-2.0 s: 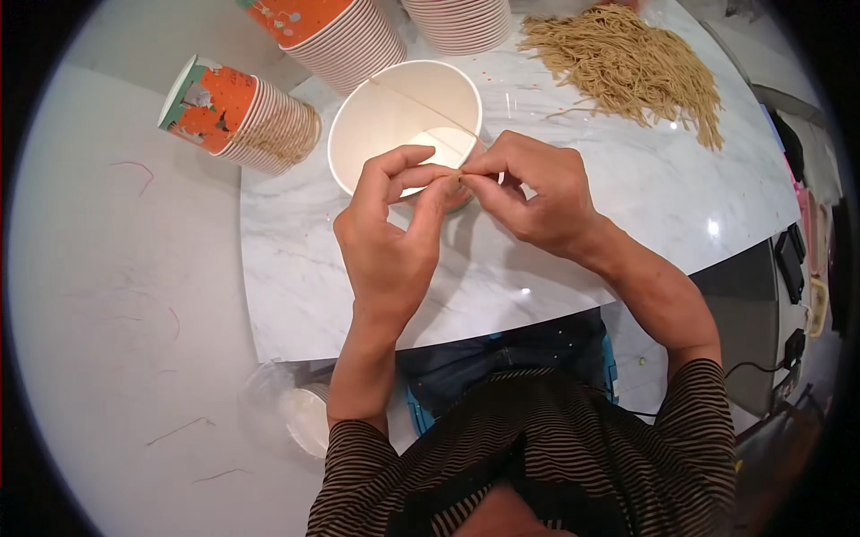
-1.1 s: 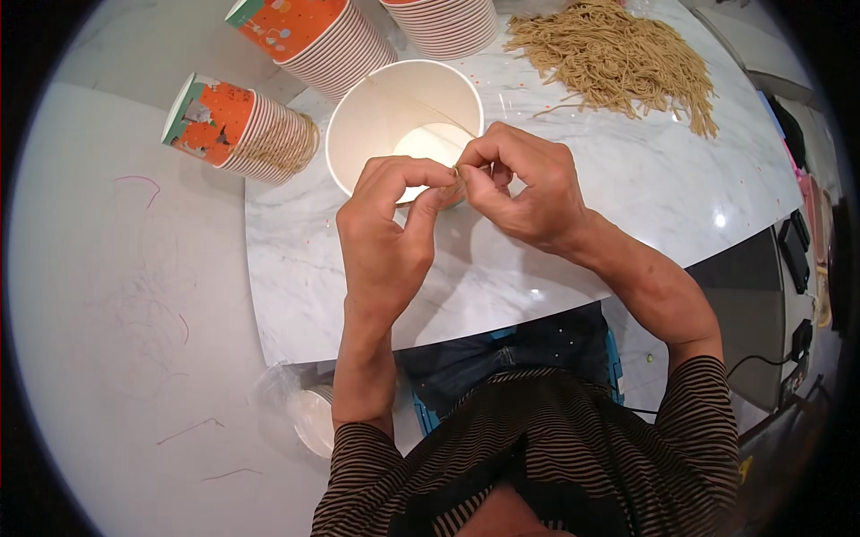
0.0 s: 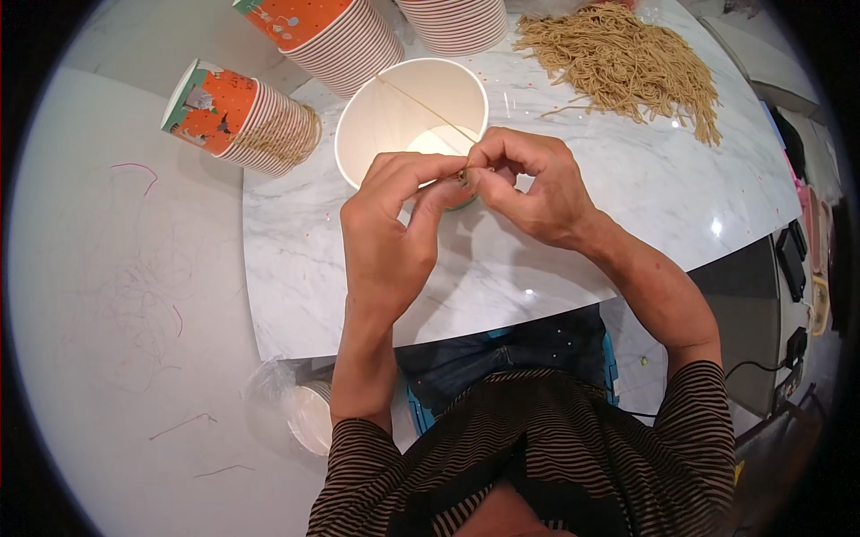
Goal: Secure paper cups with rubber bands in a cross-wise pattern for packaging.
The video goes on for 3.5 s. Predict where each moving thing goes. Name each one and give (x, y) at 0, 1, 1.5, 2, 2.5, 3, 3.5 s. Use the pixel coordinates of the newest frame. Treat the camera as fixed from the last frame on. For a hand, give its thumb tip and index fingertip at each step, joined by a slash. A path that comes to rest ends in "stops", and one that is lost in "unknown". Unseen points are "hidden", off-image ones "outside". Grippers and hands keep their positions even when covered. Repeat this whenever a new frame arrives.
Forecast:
left hand: (449, 186)/(457, 164) (451, 177)/(451, 166) (447, 184)/(444, 180) (449, 169)/(449, 170) (453, 158)/(456, 168) (466, 155)/(464, 159) (468, 176)/(466, 162)
right hand: (477, 179)/(480, 178) (478, 174)/(477, 166) (471, 180)/(477, 168) (484, 174)/(475, 165) (474, 171)/(476, 160) (486, 160)/(485, 164) (493, 151)/(485, 164)

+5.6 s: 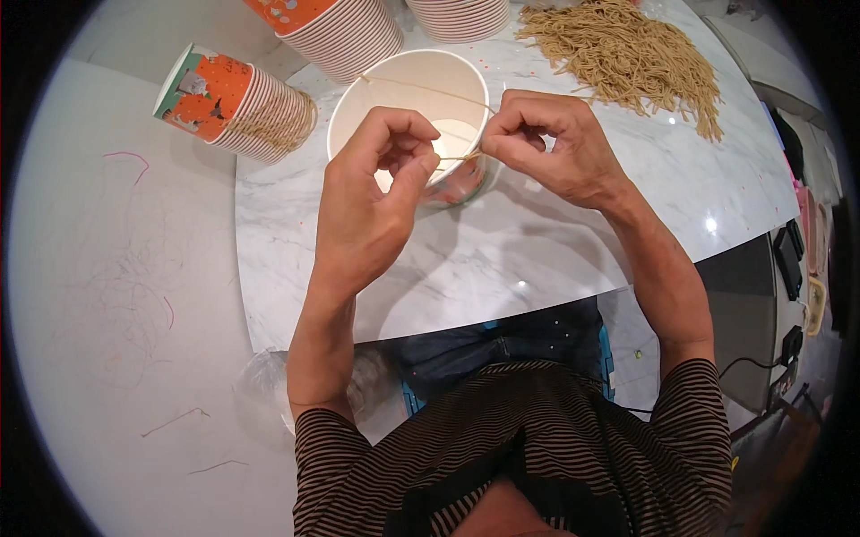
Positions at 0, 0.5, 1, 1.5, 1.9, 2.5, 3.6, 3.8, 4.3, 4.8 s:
tan elastic string: (438, 93) (440, 92) (435, 89) (437, 91) (450, 85) (455, 85) (458, 77) stops
left hand: (429, 160)/(430, 139) (434, 157)/(438, 140) (459, 176)/(458, 145) (457, 159)/(457, 151) (456, 171)/(457, 160) (452, 170)/(459, 162) (436, 168)/(442, 160) stops
right hand: (494, 148)/(493, 147) (506, 121)/(494, 147) (501, 132)/(489, 142) (512, 141)/(491, 120) (491, 163)/(481, 138) (497, 161)/(498, 154) (500, 149)/(499, 144) (498, 152)/(498, 146) (502, 150)/(504, 146) (495, 158)/(493, 151)

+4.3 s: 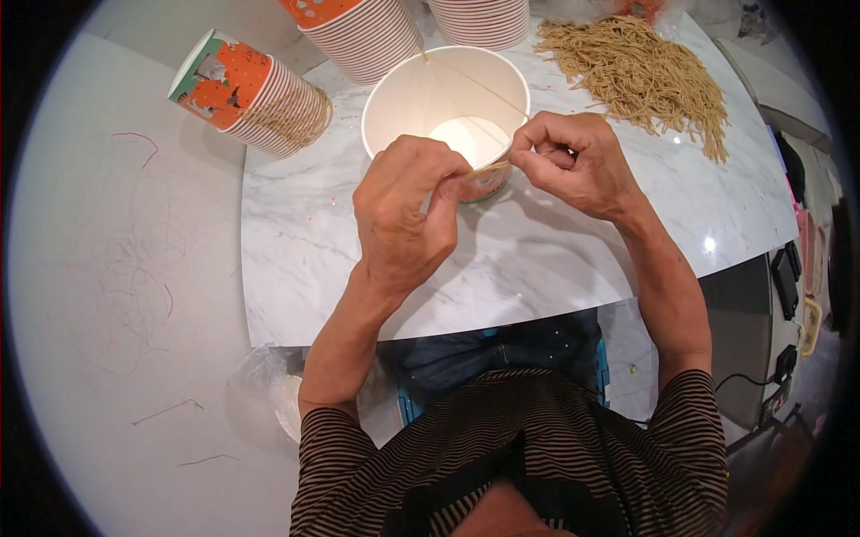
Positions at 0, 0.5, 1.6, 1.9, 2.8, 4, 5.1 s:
orange and green paper cup: (447, 115) (448, 116) (436, 111) (460, 102) (454, 109) (452, 109) (461, 110)
tan elastic string: (484, 87) (484, 87) (515, 139) (533, 126) (499, 173) (496, 173) (513, 163)
left hand: (454, 175)/(461, 168) (456, 175)/(463, 169) (485, 173)/(476, 172) (484, 174)/(477, 169) (486, 170)/(494, 136) (473, 174)/(477, 139) (493, 167)/(500, 141)
right hand: (519, 159)/(521, 156) (513, 167)/(511, 160) (527, 159)/(525, 146) (570, 100)/(572, 95) (521, 194)/(501, 178) (526, 177)/(504, 175) (526, 173)/(520, 174)

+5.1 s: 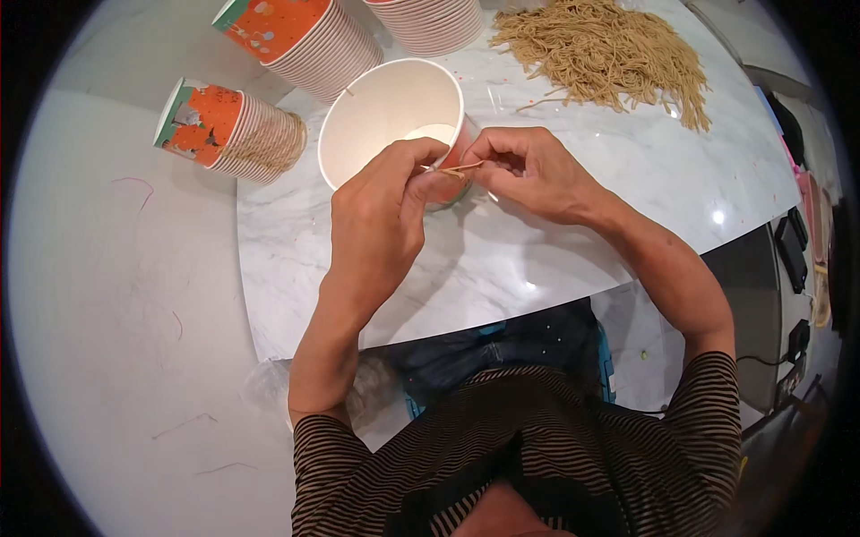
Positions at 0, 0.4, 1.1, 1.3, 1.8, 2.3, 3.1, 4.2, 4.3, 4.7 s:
orange and green paper cup: (395, 128) (391, 132) (404, 194) (415, 185) (244, 106) (169, 68) (212, 111) (200, 117) stops
tan elastic string: (458, 169) (463, 175) (384, 209) (359, 157) (243, 126) (165, 113) (208, 144) (229, 154) (229, 154) hidden
left hand: (435, 177)/(437, 151) (434, 184)/(431, 163) (342, 220)/(333, 186) (315, 195)/(296, 161) (248, 161)/(219, 151) (253, 165)/(226, 153) (253, 167)/(216, 159) (250, 174)/(218, 161) (251, 170)/(221, 159) (267, 165)/(257, 153)
right hand: (476, 176)/(472, 178) (488, 185)/(471, 177) (493, 213)/(455, 172) (490, 197)/(459, 157) outside (153, 10)/(169, 8) (193, 55)/(208, 54) (247, 80)/(266, 75) (281, 91)/(290, 84) (376, 150)/(368, 134)

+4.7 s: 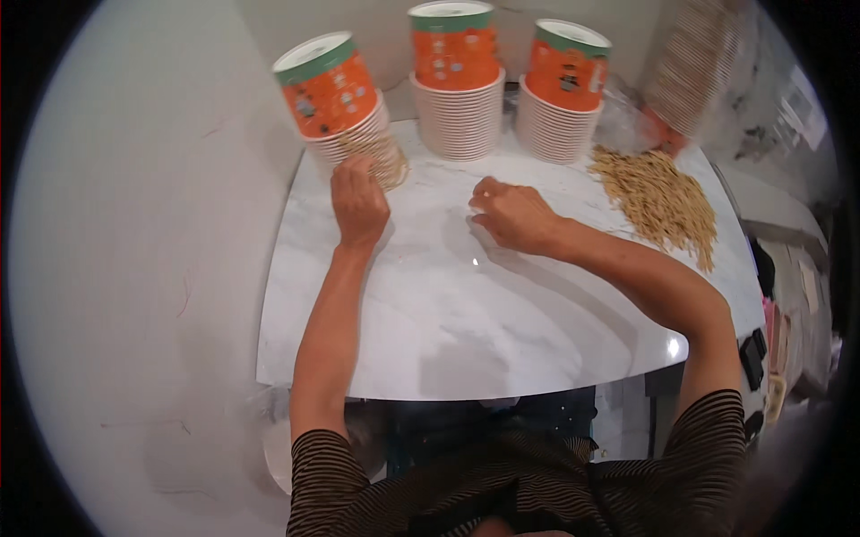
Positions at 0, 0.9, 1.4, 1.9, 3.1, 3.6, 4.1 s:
orange and green paper cup: (567, 66) (566, 67) (572, 69) (573, 55) (547, 202) (519, 214) (522, 210)
left hand: (367, 177)/(370, 159) (549, 143)/(562, 115) (556, 143)/(564, 114) (545, 140)/(549, 120) (527, 254)/(521, 246) (496, 255)/(493, 242) (502, 262)/(507, 257)
right hand: (481, 216)/(477, 199) (581, 54)/(585, 50) (583, 50)/(582, 47) (577, 25)/(578, 23) (573, 253)/(563, 260) (559, 275)/(555, 274) (613, 238)/(614, 231)

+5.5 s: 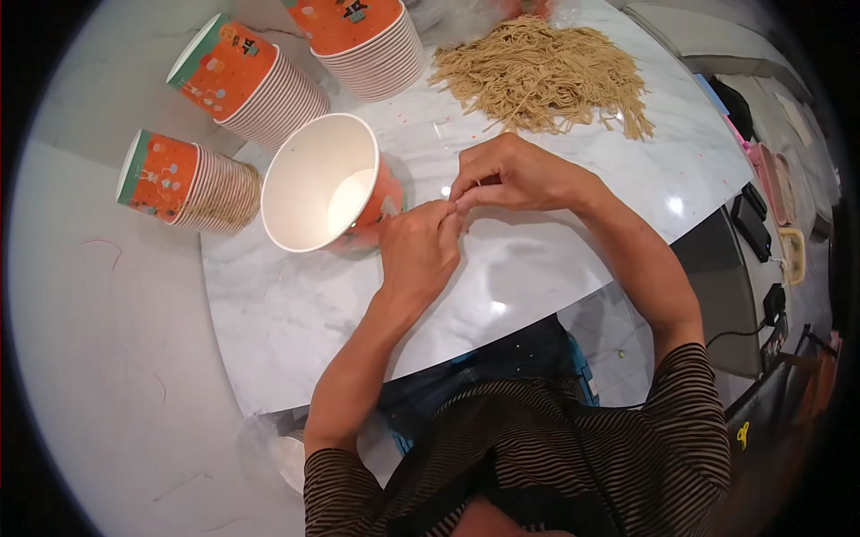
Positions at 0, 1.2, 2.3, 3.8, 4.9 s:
tan elastic string: (460, 201) (499, 265) (471, 335) (469, 304) (470, 305)
left hand: (455, 217)/(457, 213) (405, 354)/(402, 356) (358, 294)/(362, 295) (358, 223)/(339, 189) (374, 226)/(354, 189)
right hand: (468, 203)/(459, 196) (519, 91)/(511, 76) (431, 266)/(431, 266) (400, 208)/(407, 215) (398, 206)/(401, 215)

